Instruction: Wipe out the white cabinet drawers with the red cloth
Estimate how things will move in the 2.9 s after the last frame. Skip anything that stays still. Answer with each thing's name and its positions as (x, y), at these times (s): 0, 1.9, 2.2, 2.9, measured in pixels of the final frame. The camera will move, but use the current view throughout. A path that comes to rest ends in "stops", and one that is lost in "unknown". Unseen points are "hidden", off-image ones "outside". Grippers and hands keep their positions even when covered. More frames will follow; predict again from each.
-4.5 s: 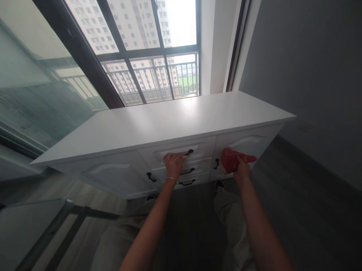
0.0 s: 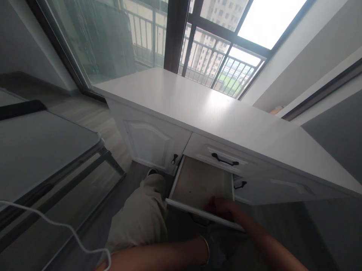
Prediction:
red cloth: hidden (200, 189) (206, 185) (219, 175)

